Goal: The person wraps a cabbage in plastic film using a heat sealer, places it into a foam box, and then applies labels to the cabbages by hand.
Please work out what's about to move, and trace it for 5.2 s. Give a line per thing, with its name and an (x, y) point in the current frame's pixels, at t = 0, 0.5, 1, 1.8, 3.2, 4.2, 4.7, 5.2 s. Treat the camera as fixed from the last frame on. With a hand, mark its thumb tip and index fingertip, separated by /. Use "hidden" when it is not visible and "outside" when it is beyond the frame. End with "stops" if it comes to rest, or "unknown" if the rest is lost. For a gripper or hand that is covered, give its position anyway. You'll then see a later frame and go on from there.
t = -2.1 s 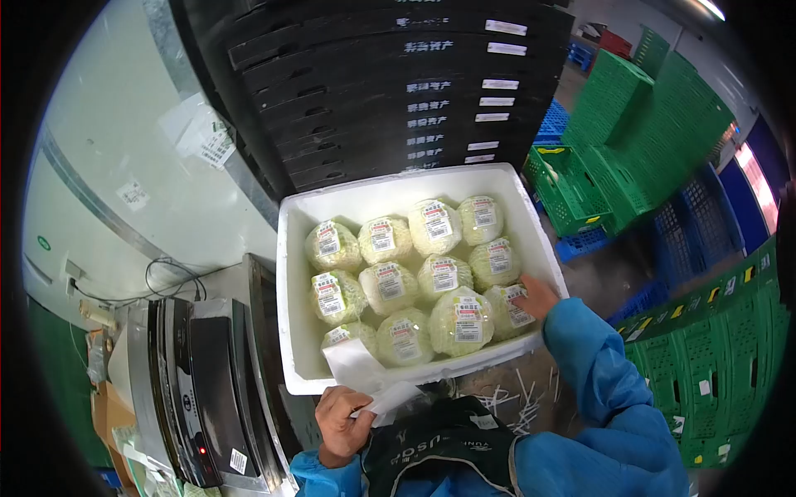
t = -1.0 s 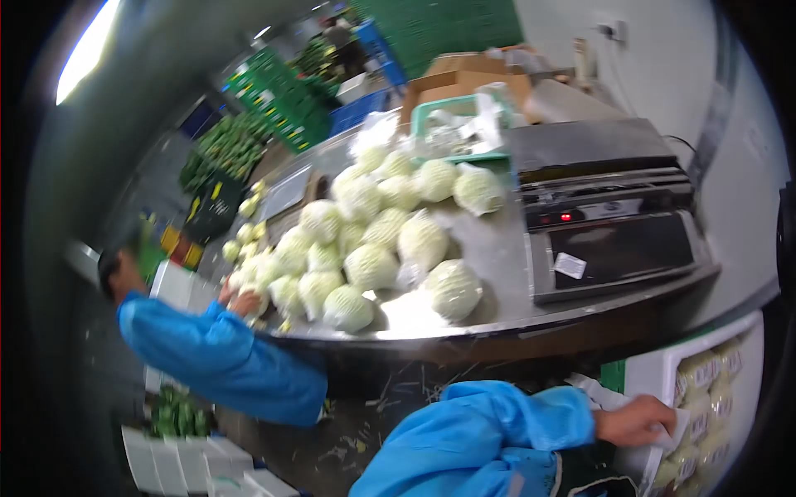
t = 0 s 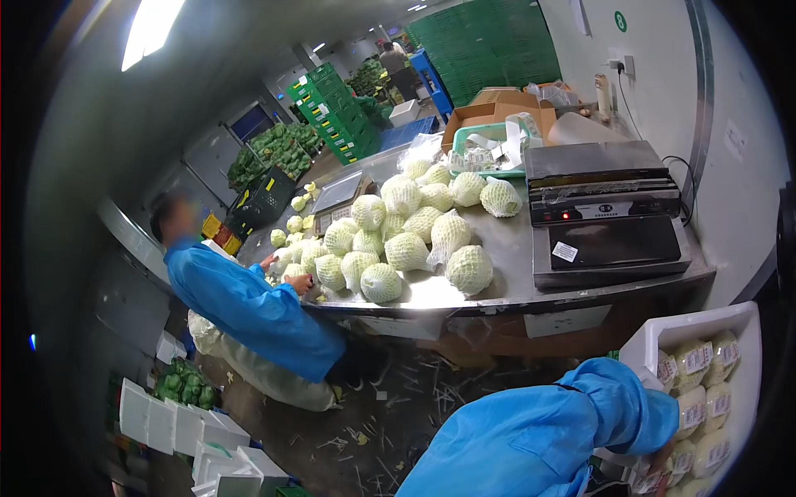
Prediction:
strip of product labels: (628, 470) (630, 459) (628, 452) (645, 456) (641, 454) (420, 283) (414, 258) (420, 282)
large film-wrapped labeled cabbage: hidden (649, 478) (650, 475) (657, 472) (695, 425) (494, 230) stops
left hand: (660, 462)/(660, 463) (658, 460)/(653, 461) (653, 455)/(646, 455) (663, 458)/(653, 462) (650, 449)/(649, 448) (423, 280)/(427, 277) (416, 260)/(420, 258) (418, 286)/(417, 276)
right hand: (667, 479)/(652, 483) (664, 479)/(666, 475) (668, 479)/(662, 483) (681, 478)/(670, 484) (694, 467)/(702, 437) (496, 226)/(508, 217) (427, 250)/(425, 248) (423, 266)/(422, 270)

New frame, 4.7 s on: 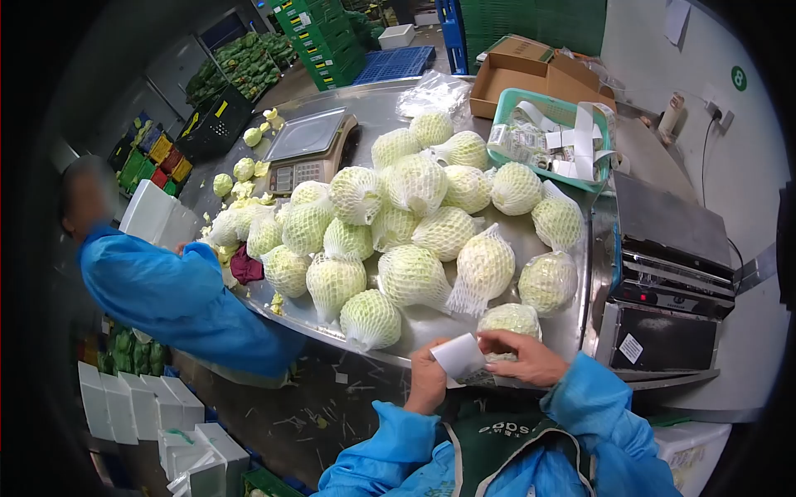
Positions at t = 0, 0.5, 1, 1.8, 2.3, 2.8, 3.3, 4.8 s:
strip of product labels: (458, 357) (466, 402) (443, 402) (441, 380) (439, 384) (443, 385) (448, 387) (439, 378)
cabbage in foam net: (412, 276) (412, 276) (412, 276) (412, 276) (412, 276) (412, 276) (412, 276) (421, 297)
left hand: (456, 351)/(462, 347) (457, 398)/(459, 387) (437, 397)/(439, 388) (433, 372)/(432, 381) (428, 368)/(424, 366) unknown
right hand: (491, 365)/(480, 344) (477, 385)/(471, 384) (450, 390)/(450, 388) (447, 377)/(449, 363) (635, 382)/(637, 374) unknown

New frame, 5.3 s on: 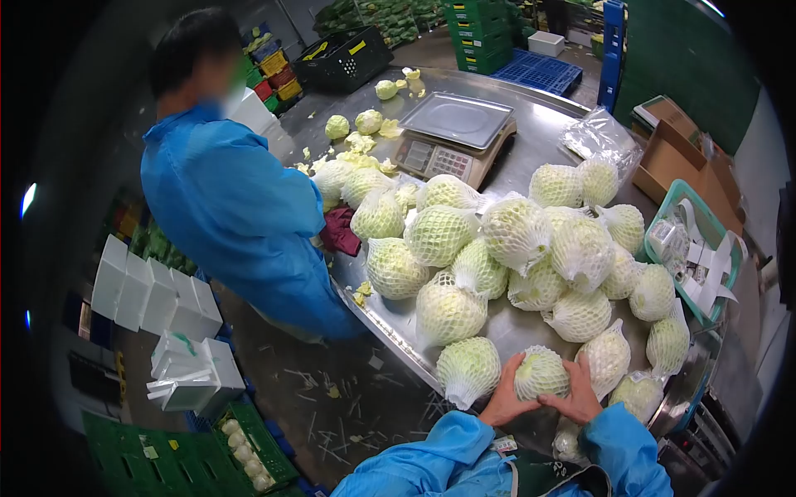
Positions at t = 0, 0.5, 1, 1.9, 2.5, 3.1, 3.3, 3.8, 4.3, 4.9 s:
cabbage in foam net: (541, 374) (603, 413) (617, 461) (550, 383) stops
cabbage in foam net: (622, 227) (622, 227) (622, 227) (625, 224) (625, 227) (730, 287) (754, 367) (749, 385) (748, 400) (751, 398)
left hand: (541, 401)/(522, 355) (593, 400)/(615, 386) (623, 460)/(640, 445) (541, 370)/(539, 351) (641, 211)/(621, 201) (736, 263)/(730, 257) (768, 343)/(757, 350) unknown
right hand: (546, 396)/(567, 359) (656, 414)/(651, 377) (673, 435)/(672, 431) (628, 239)/(641, 234) (626, 235)/(643, 224) (761, 323)/(753, 294) unknown

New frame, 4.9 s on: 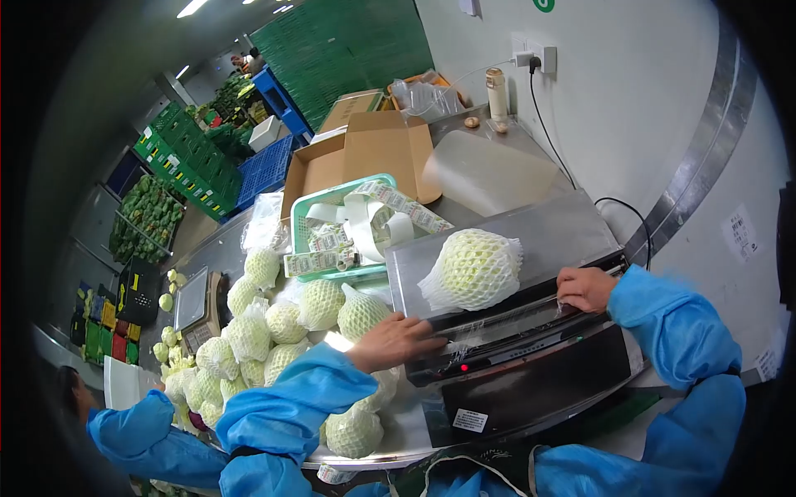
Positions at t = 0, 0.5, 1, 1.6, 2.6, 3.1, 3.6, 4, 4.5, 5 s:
cabbage in foam net: (476, 268) (476, 268) (476, 252) (503, 420) (488, 422) (499, 400) outside outside hidden outside
sheet of clear plastic film: (504, 322) (490, 290) (485, 245) (510, 402) (489, 422) (499, 400) outside outside hidden outside
left hand: (420, 352)/(438, 343) (355, 307)/(355, 306) (458, 284)/(451, 229) (467, 433)/(476, 403) (421, 404)/(423, 419) (463, 398)/(462, 387) (432, 496)/(447, 468) outside outside outside
right hand: (567, 300)/(565, 298) (622, 243)/(620, 237) (526, 258)/(499, 219) (541, 407)/(527, 401) (563, 400)/(551, 411) (530, 376)/(539, 380) (472, 488)/(466, 481) outside unknown

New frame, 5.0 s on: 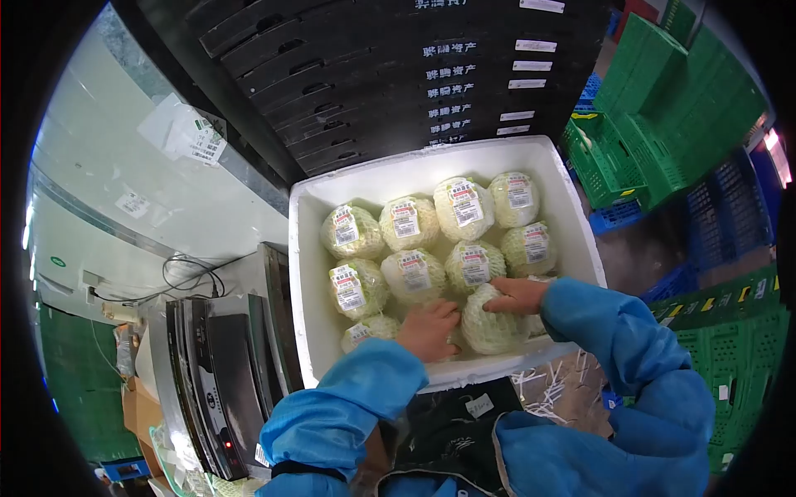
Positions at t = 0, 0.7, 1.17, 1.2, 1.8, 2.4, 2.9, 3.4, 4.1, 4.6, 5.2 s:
strip of product labels: hidden hidden hidden hidden hidden hidden outside outside outside (413, 433) (356, 464)
printed label sticker: hidden hidden hidden hidden hidden hidden hidden hidden hidden (486, 406) (495, 329)
left hand: (456, 351)/(456, 316) (489, 279)/(496, 259) (495, 257)/(497, 251) (494, 257)/(497, 251) (482, 304)/(484, 269) (447, 380)/(436, 340) outside outside outside/(313, 496) (401, 436)/(398, 436) (361, 462)/(354, 463)
right hand: (488, 307)/(491, 293) (478, 319)/(492, 288) (479, 310)/(497, 293) (479, 310)/(498, 293) (481, 302)/(498, 289) (486, 309)/(495, 290) (431, 311)/(440, 300) outside outside/(326, 495) (501, 399)/(490, 396) (505, 325)/(497, 292)

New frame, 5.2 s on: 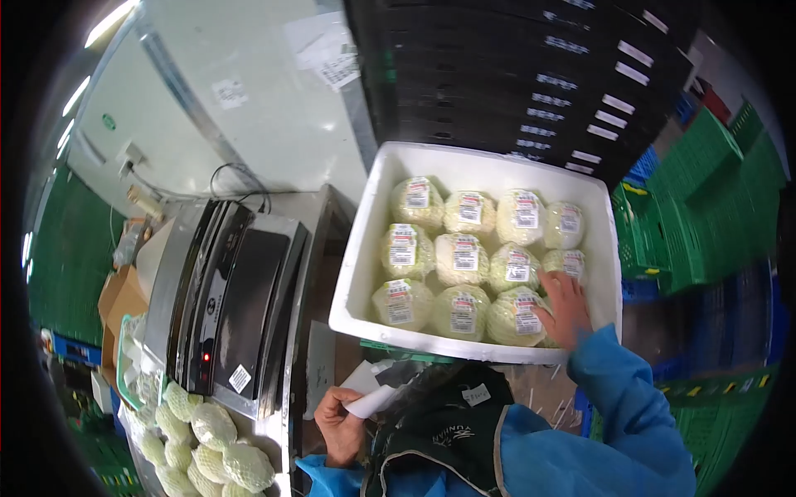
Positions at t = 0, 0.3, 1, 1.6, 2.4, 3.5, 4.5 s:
strip of product labels: (379, 388) (310, 412) outside (276, 492) (282, 472) (305, 466) (266, 487)
left hand: (366, 401)/(358, 401) (301, 415)/(297, 418) outside/(269, 496) (292, 486)/(289, 482) (288, 467)/(301, 465) (296, 487)/(305, 485) (241, 488)/(243, 486)
right hand: (537, 315)/(539, 283) (509, 345)/(498, 326) (281, 485)/(285, 483) (276, 481)/(275, 480) (284, 464)/(273, 457) (306, 408)/(307, 398) (256, 403)/(236, 390)

